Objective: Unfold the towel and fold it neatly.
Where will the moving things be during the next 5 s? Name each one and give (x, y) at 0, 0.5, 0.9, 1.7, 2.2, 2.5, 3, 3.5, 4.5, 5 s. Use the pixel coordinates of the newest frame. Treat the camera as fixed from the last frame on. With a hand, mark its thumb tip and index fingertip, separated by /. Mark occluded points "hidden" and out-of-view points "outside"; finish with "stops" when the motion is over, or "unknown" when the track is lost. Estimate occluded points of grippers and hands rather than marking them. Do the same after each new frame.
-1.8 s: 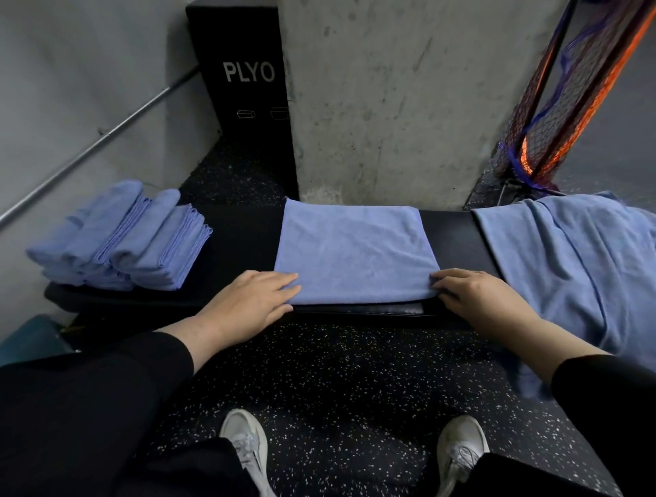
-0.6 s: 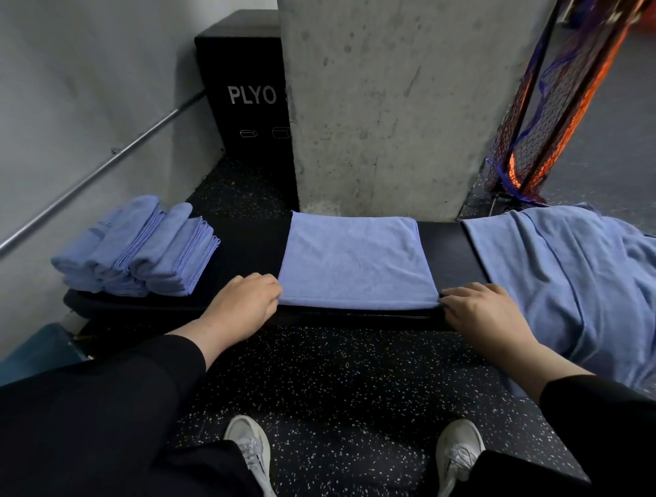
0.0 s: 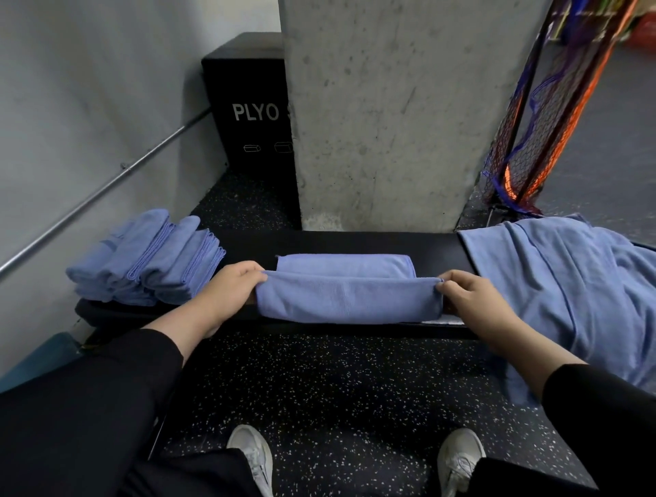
blue microfiber towel: (348, 292) (343, 278) (344, 281) (333, 275) (334, 271) (336, 268) (346, 259) (348, 279) (349, 271) (349, 269)
left hand: (265, 277)/(264, 287) (270, 239)/(276, 239) (315, 262)/(317, 244) (294, 288)/(294, 276) (272, 290)/(287, 281) (274, 287)/(297, 282) (314, 310)/(315, 291) (323, 267)/(324, 276) (338, 276)/(332, 251) (339, 293)/(336, 277)
right hand: (439, 284)/(435, 295) (411, 241)/(407, 245) (370, 247)/(374, 234) (340, 272)/(342, 259) (322, 293)/(325, 271) (329, 300)/(332, 284) (347, 283)/(344, 287) (369, 277)/(366, 278) (361, 281)/(361, 259) (372, 278)/(375, 279)

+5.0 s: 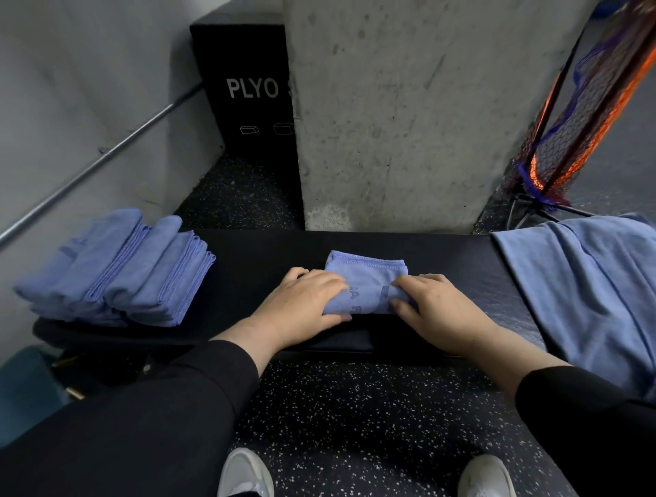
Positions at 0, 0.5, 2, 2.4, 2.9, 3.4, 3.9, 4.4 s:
blue microfiber towel: (366, 285) (361, 297) (302, 286) (269, 266) (242, 279) (219, 272) stops
left hand: (353, 316)/(348, 292) (340, 283)/(334, 278) (293, 250)/(295, 252) (233, 250)/(249, 267) (212, 291)/(214, 288) (189, 316)/(197, 302) (201, 297)/(209, 299) (359, 256)/(357, 257)
right hand: (395, 298)/(397, 297) (383, 300)/(386, 278) (289, 281)/(303, 261) (255, 258)/(261, 249) (234, 262)/(248, 250) (220, 275)/(234, 269) (265, 257)/(267, 257) (433, 276)/(420, 273)

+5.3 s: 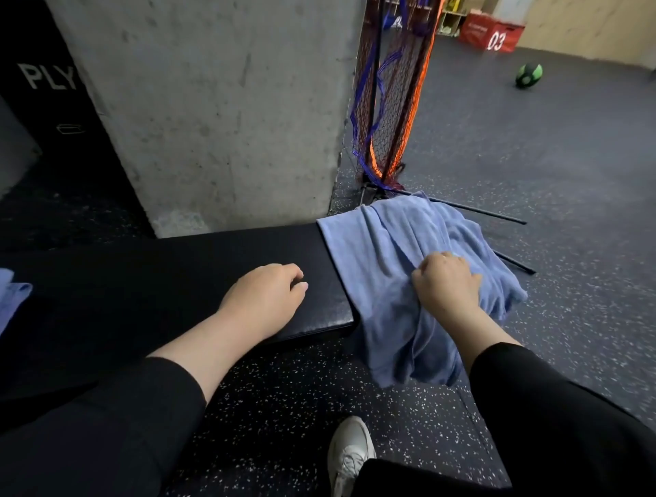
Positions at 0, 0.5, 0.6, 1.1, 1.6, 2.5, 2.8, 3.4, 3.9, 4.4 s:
blue microfiber towel: (400, 282) (369, 276) (354, 280) (238, 266) (114, 307) (98, 275) (125, 268) (177, 251) (112, 207) (189, 297)
left hand: (301, 280)/(299, 279) (333, 273)/(329, 258) (340, 277)/(337, 262) (202, 223)/(208, 247) (126, 240)/(130, 257) (63, 241)/(60, 207) (91, 239)/(105, 224) (114, 269)/(91, 273) outside (74, 295)/(66, 312)
right hand: (423, 270)/(425, 273) (386, 208)/(382, 216) (373, 205)/(365, 211) (285, 160)/(277, 155) (127, 255)/(122, 246) (88, 239)/(102, 243) (108, 216)/(122, 225) (190, 190)/(225, 202) (192, 141)/(213, 153) (256, 282)/(271, 282)

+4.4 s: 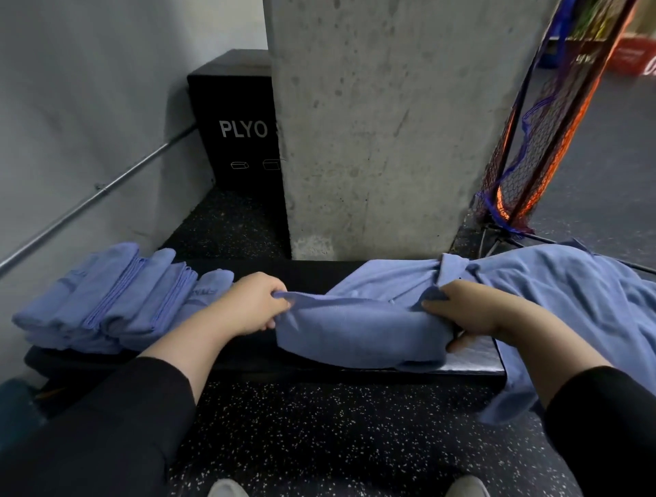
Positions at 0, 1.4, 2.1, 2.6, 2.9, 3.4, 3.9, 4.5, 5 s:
blue microfiber towel: (369, 318) (352, 236) (365, 249) (356, 265) (361, 209) (362, 231) (359, 308) (362, 338) (360, 321)
left hand: (286, 300)/(281, 312) (280, 228)/(292, 233) (267, 229)/(284, 220) (279, 265)/(289, 263) (268, 214)/(282, 198) (266, 216)/(280, 210) (289, 306)/(286, 326) (292, 325)/(292, 343) (296, 283)/(289, 303)
right hand: (422, 314)/(434, 317) (427, 200)/(432, 232) (450, 225)/(455, 256) (433, 238)/(424, 249) (439, 194)/(427, 207) (454, 203)/(442, 231) (432, 314)/(439, 336) (442, 305)/(449, 335) (417, 283)/(421, 303)

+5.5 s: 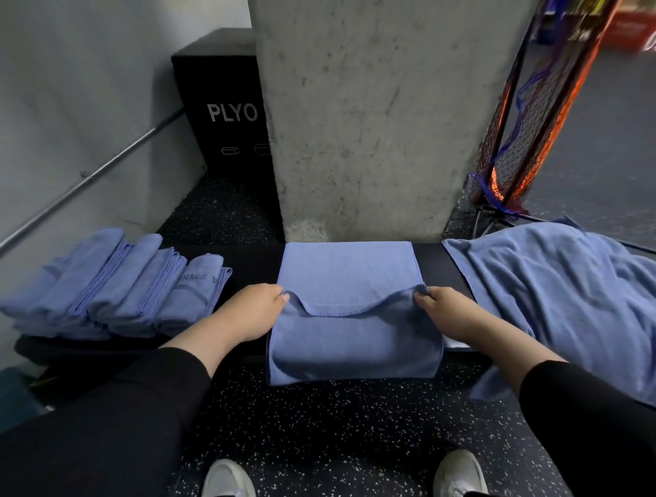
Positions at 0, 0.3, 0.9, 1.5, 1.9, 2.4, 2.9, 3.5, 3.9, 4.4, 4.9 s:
blue microfiber towel: (355, 315) (352, 313) (355, 297) (347, 312) (348, 309) (351, 310) (355, 317) (354, 313) (354, 318) (350, 314) (345, 315)
left hand: (284, 292)/(270, 311) (280, 291)/(284, 310) (299, 255)/(292, 276) (288, 287)/(277, 309) (269, 230)/(283, 246) (298, 269)/(289, 286) (282, 257)/(287, 278) (285, 240)/(278, 258) (297, 250)/(297, 238) (295, 256)/(292, 257) (266, 248)/(253, 254)
right hand: (415, 293)/(418, 309) (421, 293)/(415, 310) (412, 250)/(407, 269) (410, 293)/(416, 314) (428, 225)/(415, 244) (403, 264)/(410, 286) (420, 260)/(411, 277) (421, 247)/(425, 262) (416, 262)/(415, 251) (417, 268)/(423, 267) (435, 270)/(433, 271)

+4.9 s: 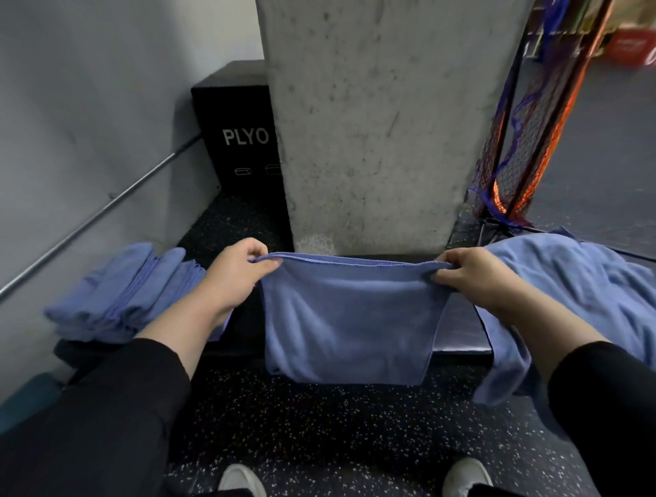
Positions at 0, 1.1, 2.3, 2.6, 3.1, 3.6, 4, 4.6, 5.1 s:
blue microfiber towel: (351, 318) (355, 318) (354, 318) (352, 318) (346, 316) (348, 312) (353, 305) (352, 303) (350, 298)
left hand: (279, 258)/(268, 263) (263, 264)/(273, 263) (316, 295)/(315, 300) (310, 283)/(300, 261) (317, 288)/(315, 268) (318, 289)/(317, 271) (316, 297)/(314, 278) (287, 350)/(299, 320) (279, 339)/(270, 349)
right hand: (432, 276)/(430, 277) (438, 255)/(429, 251) (375, 289)/(375, 272) (374, 281)/(373, 261) (360, 292)/(363, 287) (362, 283)/(365, 263) (393, 281)/(388, 277) (425, 357)/(412, 328) (442, 336)/(441, 340)

